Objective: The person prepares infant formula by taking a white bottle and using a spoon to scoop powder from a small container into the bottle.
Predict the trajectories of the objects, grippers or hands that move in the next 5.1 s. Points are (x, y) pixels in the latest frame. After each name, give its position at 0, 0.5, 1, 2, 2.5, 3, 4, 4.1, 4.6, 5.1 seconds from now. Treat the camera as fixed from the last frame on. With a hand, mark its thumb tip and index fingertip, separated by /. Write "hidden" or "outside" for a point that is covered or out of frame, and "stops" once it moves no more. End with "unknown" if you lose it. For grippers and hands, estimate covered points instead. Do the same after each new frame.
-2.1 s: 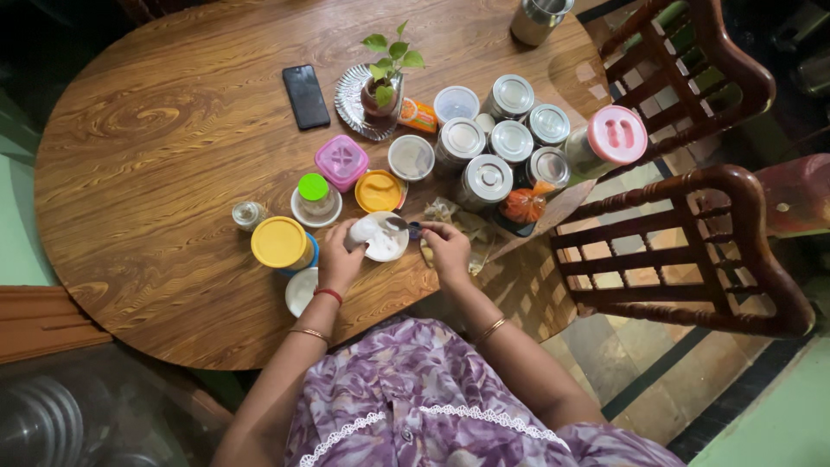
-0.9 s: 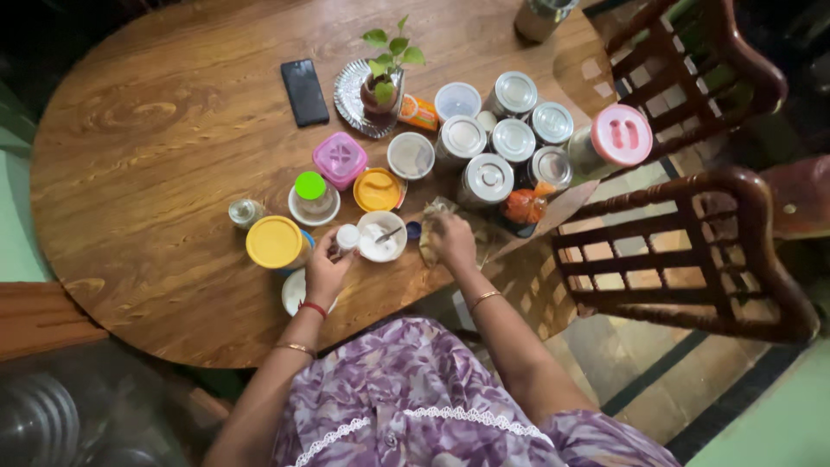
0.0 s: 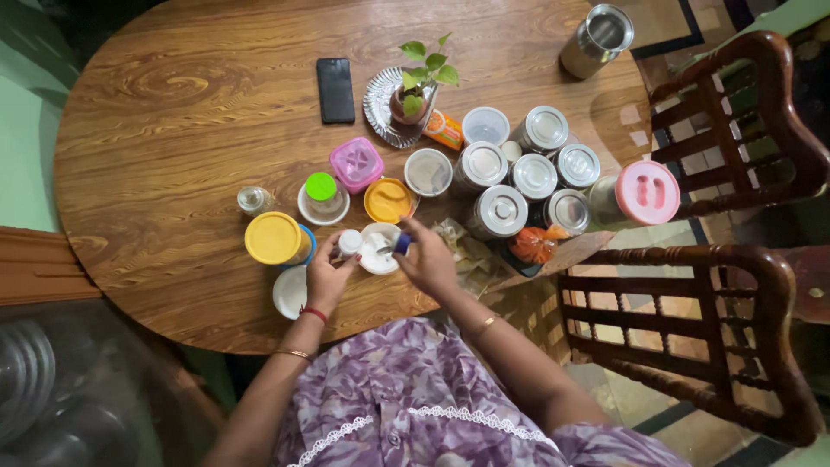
small white bottle: (346, 246) (341, 247) (352, 242) (365, 249) (369, 246) (369, 251) (377, 241) (372, 242) (378, 252) (410, 264)
blue bottle cap: (403, 243) (399, 256) (403, 232) (381, 238) (385, 238) (382, 248) (384, 233) (380, 232) (381, 244) (414, 261)
stained yellowish cloth: (468, 258) (468, 258) (468, 258) (468, 258) (468, 258) (468, 258) (468, 258) (468, 258) (458, 259) (446, 332)
left hand: (359, 256)/(348, 234) (353, 255)/(340, 233) (363, 255)/(349, 231) (371, 261)/(367, 232) (375, 261)/(367, 234) (370, 263)/(366, 237) (386, 252)/(374, 229) (383, 251)/(372, 229) (393, 263)/(390, 231) (426, 280)/(423, 244)
right hand: (398, 254)/(408, 220) (395, 270)/(396, 237) (399, 231)/(402, 208) (373, 246)/(394, 232) (384, 252)/(400, 237) (376, 259)/(387, 241) (394, 270)/(409, 233) (419, 247)/(439, 232) (463, 254)/(472, 248) (438, 258)/(436, 246)

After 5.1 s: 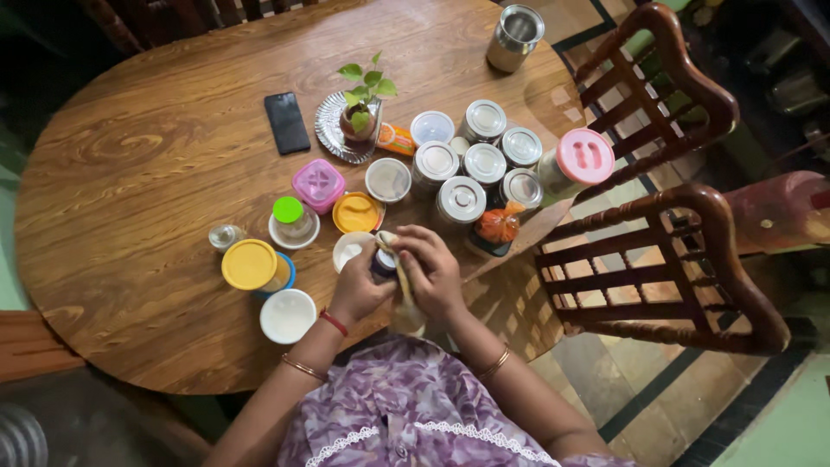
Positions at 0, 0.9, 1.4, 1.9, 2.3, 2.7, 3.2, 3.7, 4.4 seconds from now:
small white bottle: (381, 267) (385, 271) (379, 272) (382, 272) (370, 243) (371, 241) (363, 239) (354, 242) (357, 265)
blue bottle cap: (384, 262) (387, 265) (382, 264) (385, 264) (371, 234) (373, 233) (363, 231) (353, 234) (355, 261)
stained yellowish cloth: hidden hidden hidden (377, 341) (402, 315) hidden (476, 340) hidden (435, 337)
left hand: (400, 278)/(390, 246) (402, 286)/(402, 259) (404, 280)/(402, 260) (401, 284)/(400, 256) (384, 242)/(382, 211) (383, 242)/(380, 205) (384, 237)/(380, 221) (380, 233)/(379, 212) (387, 253)/(388, 227)
right hand: (404, 253)/(399, 242) (405, 257)/(391, 245) (392, 260)/(396, 259) (443, 243)/(417, 266) (415, 253)/(399, 219) (401, 236)/(389, 214) (383, 244)/(388, 223) (392, 234)/(381, 231) (398, 228)/(371, 231)

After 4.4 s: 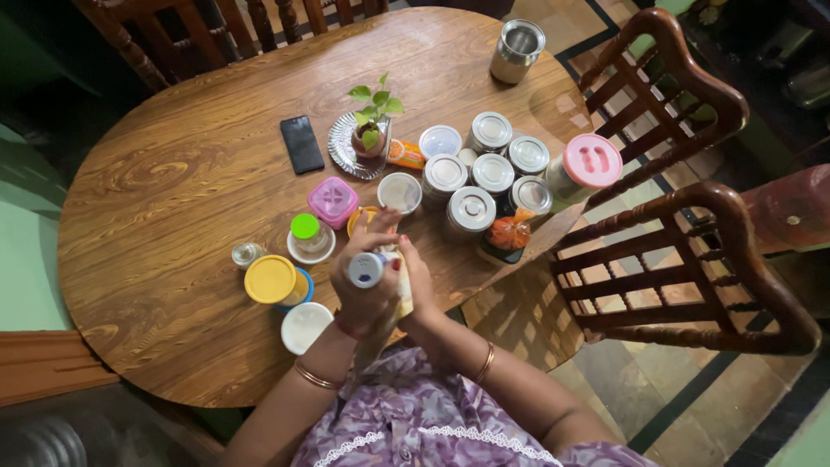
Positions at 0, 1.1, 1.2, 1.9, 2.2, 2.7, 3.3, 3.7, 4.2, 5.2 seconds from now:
small white bottle: (367, 274) (368, 252) (368, 246) (377, 235) (387, 243) (401, 248) (393, 242) (359, 246) (357, 247) (364, 232)
blue bottle cap: (364, 270) (346, 222) (345, 217) (346, 228) (348, 231) (369, 224) (355, 245) (325, 268) (330, 273) (333, 260)
stained yellowish cloth: (396, 296) (385, 310) (394, 280) (405, 257) (413, 258) (407, 282) (410, 285) (403, 285) (413, 285) (425, 262)
left hand: (395, 262)/(395, 236) (323, 216)/(350, 215) (326, 213)/(341, 208) (362, 219)/(349, 212) (359, 223)/(358, 217) (357, 221)/(378, 211) (373, 244)/(362, 230) (348, 258)/(339, 247) (356, 261)/(337, 250) (356, 246)/(343, 233)
right hand: (408, 239)/(382, 244) (404, 244)/(400, 246) (415, 234)/(408, 237) (404, 251)/(402, 232) (453, 226)/(418, 233) (396, 269)/(415, 232) (401, 260)/(421, 216) (392, 240)/(392, 226) (392, 234)/(393, 224) (406, 225)/(401, 211)

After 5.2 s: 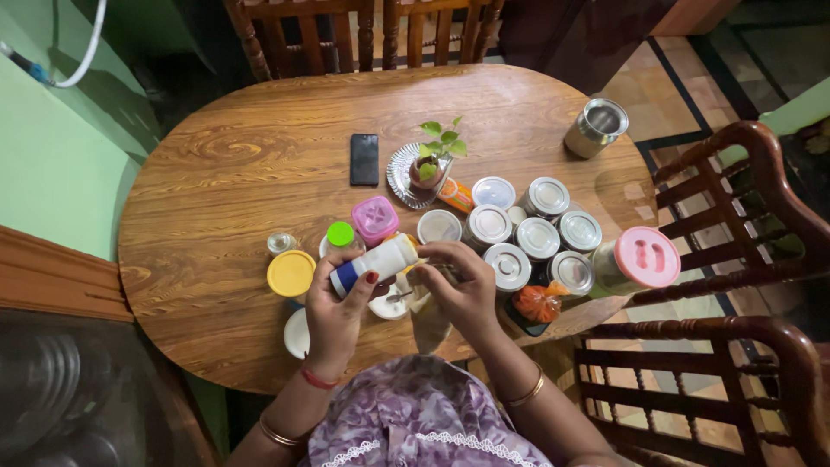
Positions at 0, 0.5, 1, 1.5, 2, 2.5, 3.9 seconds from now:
small white bottle: (381, 262) (391, 269) (414, 321) (444, 342) (442, 332) (449, 340) (442, 320)
blue bottle cap: (344, 279) (351, 282) (381, 308) (412, 318) (405, 309) (415, 314) (403, 299)
stained yellowish cloth: (429, 311) (453, 308) (464, 342) (442, 305) (439, 292) (443, 294) (432, 278)
left hand: (369, 274)/(362, 256) (368, 283)/(372, 257) (383, 315)/(424, 270) (416, 329)/(449, 304) (419, 321)/(438, 286) (436, 329)/(452, 299) (426, 305)/(438, 279)
right hand: (422, 269)/(422, 253) (473, 283)/(459, 285) (459, 282)/(461, 275) (443, 283)/(436, 277) (506, 324)/(502, 315) (492, 360)/(494, 341) (495, 336)/(490, 328)

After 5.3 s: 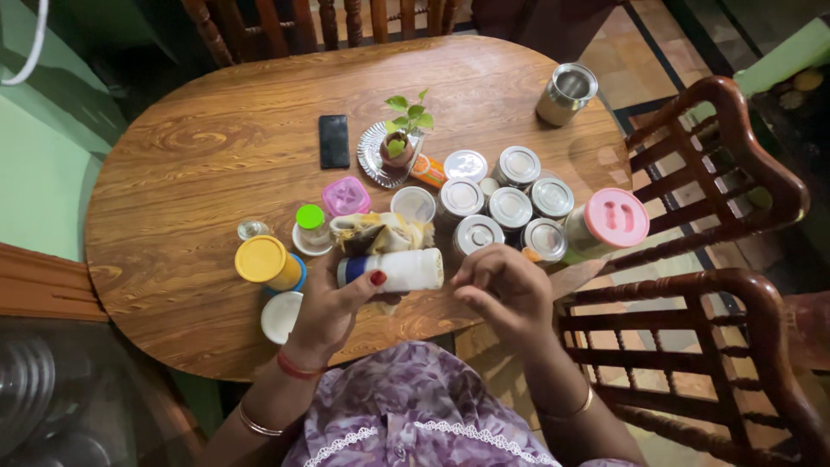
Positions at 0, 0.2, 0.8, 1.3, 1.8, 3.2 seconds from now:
small white bottle: (401, 271) (400, 274) (369, 309) (337, 335) (324, 344) (309, 320)
blue bottle cap: (351, 271) (349, 280) (318, 327) (284, 353) (274, 361) (260, 336)
stained yellowish cloth: (381, 235) (368, 239) (327, 282) (304, 306) (296, 312) (280, 288)
left hand: (377, 275)/(380, 235) (377, 281)/(379, 241) (355, 321)/(348, 290) (318, 347)/(314, 310) (307, 353)/(305, 315) (296, 335)/(284, 296)
right hand: (457, 293)/(481, 288) (451, 295)/(458, 285) (419, 312)/(421, 302) (386, 344)/(387, 335) (371, 354)/(376, 344) (358, 322)/(367, 313)

